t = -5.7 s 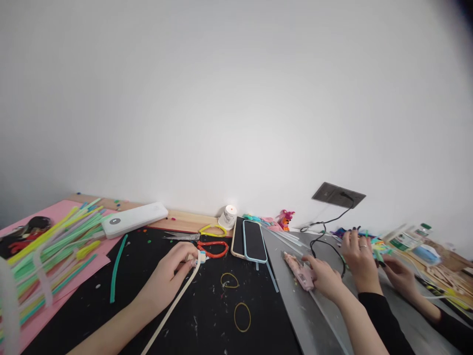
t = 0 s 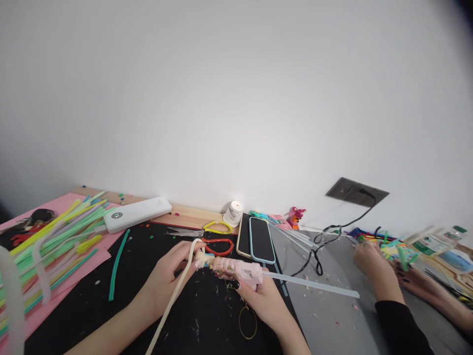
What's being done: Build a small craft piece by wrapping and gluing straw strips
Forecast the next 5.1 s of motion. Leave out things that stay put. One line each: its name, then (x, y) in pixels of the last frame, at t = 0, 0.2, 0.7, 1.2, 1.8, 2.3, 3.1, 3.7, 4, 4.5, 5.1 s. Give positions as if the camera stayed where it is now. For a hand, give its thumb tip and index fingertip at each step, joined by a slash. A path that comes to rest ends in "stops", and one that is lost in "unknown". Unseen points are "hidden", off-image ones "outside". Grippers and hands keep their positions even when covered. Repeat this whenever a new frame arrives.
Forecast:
left hand: (200, 258)/(207, 248) (200, 257)/(206, 247) (198, 257)/(205, 247) (199, 259)/(207, 249) (199, 263)/(209, 254) (199, 266)/(210, 258) (200, 260)/(208, 251) (202, 258)/(203, 247) stops
right hand: (238, 283)/(226, 272) (237, 285)/(223, 271) (238, 287)/(222, 274) (238, 284)/(225, 272) (237, 280)/(226, 272) (238, 279)/(227, 265) (237, 283)/(230, 284) (237, 284)/(227, 279) unknown

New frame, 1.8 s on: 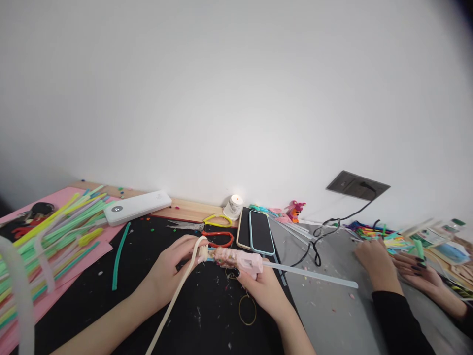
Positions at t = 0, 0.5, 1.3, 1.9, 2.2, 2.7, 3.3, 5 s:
left hand: (200, 254)/(209, 246) (199, 258)/(210, 250) (201, 252)/(208, 243) (202, 249)/(203, 239) (203, 249)/(203, 239) (199, 243)/(199, 236) stops
right hand: (237, 271)/(227, 263) (238, 270)/(228, 256) (237, 273)/(230, 274) (237, 274)/(228, 270) unknown

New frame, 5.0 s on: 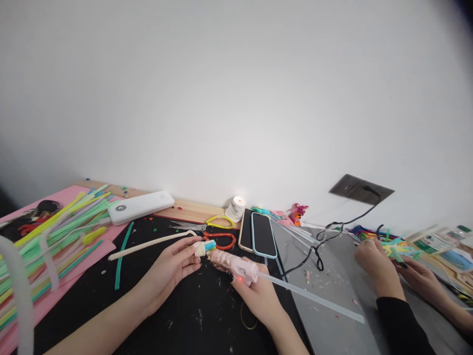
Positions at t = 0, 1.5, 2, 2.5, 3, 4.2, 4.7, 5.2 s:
pink hot glue gun: (239, 266) hidden (293, 257) (295, 254) (298, 257) stops
left hand: (200, 245)/(202, 237) (197, 240)/(197, 232) (204, 246)/(200, 243) (207, 254)/(202, 241) (204, 255)/(205, 241) (202, 246)/(198, 241) stops

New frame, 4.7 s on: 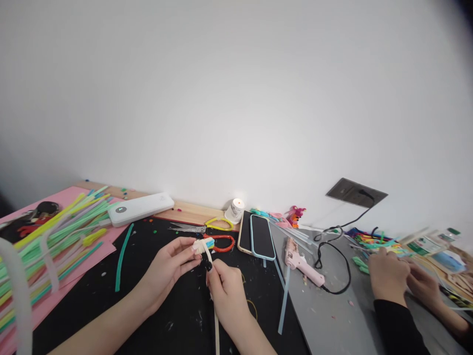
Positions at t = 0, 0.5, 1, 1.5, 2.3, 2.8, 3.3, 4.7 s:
small cream and blue craft piece with long strip: (203, 246) (204, 246) (207, 253) (207, 255) (209, 254) (208, 255) (209, 258) (212, 258)
left hand: (199, 247)/(197, 243) (200, 249)/(200, 243) (199, 252)/(201, 243) (203, 254)/(205, 245) (203, 252)/(205, 244) (205, 254)/(208, 248) (206, 253)/(209, 254) (212, 267)/(214, 251)
right hand: (210, 265)/(210, 287) (210, 266)/(210, 287) (211, 267)/(205, 283) (209, 265)/(208, 281) (212, 266)/(215, 272) (212, 267)/(215, 275) (209, 267)/(215, 273) (207, 265)/(209, 264)

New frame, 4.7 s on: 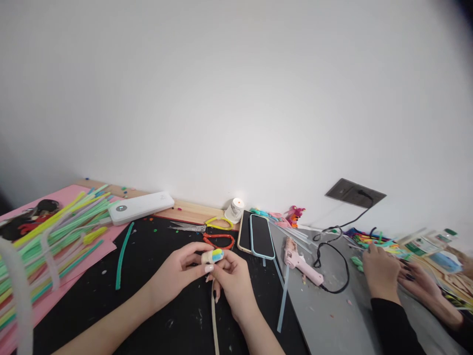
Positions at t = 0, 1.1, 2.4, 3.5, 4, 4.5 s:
small cream and blue craft piece with long strip: (212, 256) (211, 257) (202, 251) (208, 266) (212, 275) (213, 276)
left hand: (212, 265)/(214, 250) (209, 257)/(213, 250) (201, 247)/(201, 246) (207, 272)/(210, 264) (209, 280)/(215, 274) (211, 279)/(216, 274)
right hand: (207, 263)/(209, 262) (205, 267)/(213, 254) (209, 274)/(203, 267) (224, 251)/(222, 262) (228, 248)/(228, 263) (229, 248)/(229, 260)

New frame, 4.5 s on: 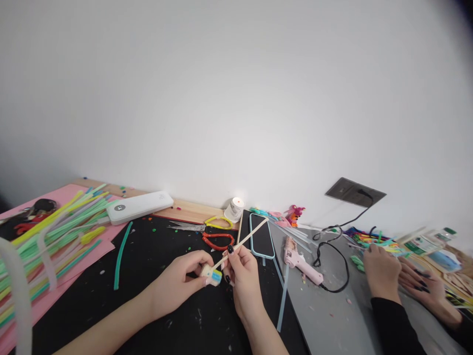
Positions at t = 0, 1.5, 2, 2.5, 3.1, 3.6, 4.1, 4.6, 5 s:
pink hot glue gun: (294, 256) (292, 255) (294, 239) (241, 260) stops
small cream and blue craft piece with long strip: (212, 276) (206, 256) (206, 255) (205, 256) (208, 256) (207, 256) (207, 252) (207, 251) (207, 248)
left hand: (210, 279)/(215, 274) (206, 261)/(205, 255) (206, 258)/(204, 253) (206, 261)/(205, 254) (208, 262)/(211, 253) (208, 260)/(210, 254) (207, 254)/(208, 249) (205, 253)/(207, 247) (205, 254)/(206, 245)
right hand: (229, 248)/(229, 260) (301, 267)/(300, 254) (288, 251)/(285, 249) (234, 276)/(226, 260) (235, 272)/(228, 253) (235, 273)/(227, 257) (235, 275)/(227, 258) unknown

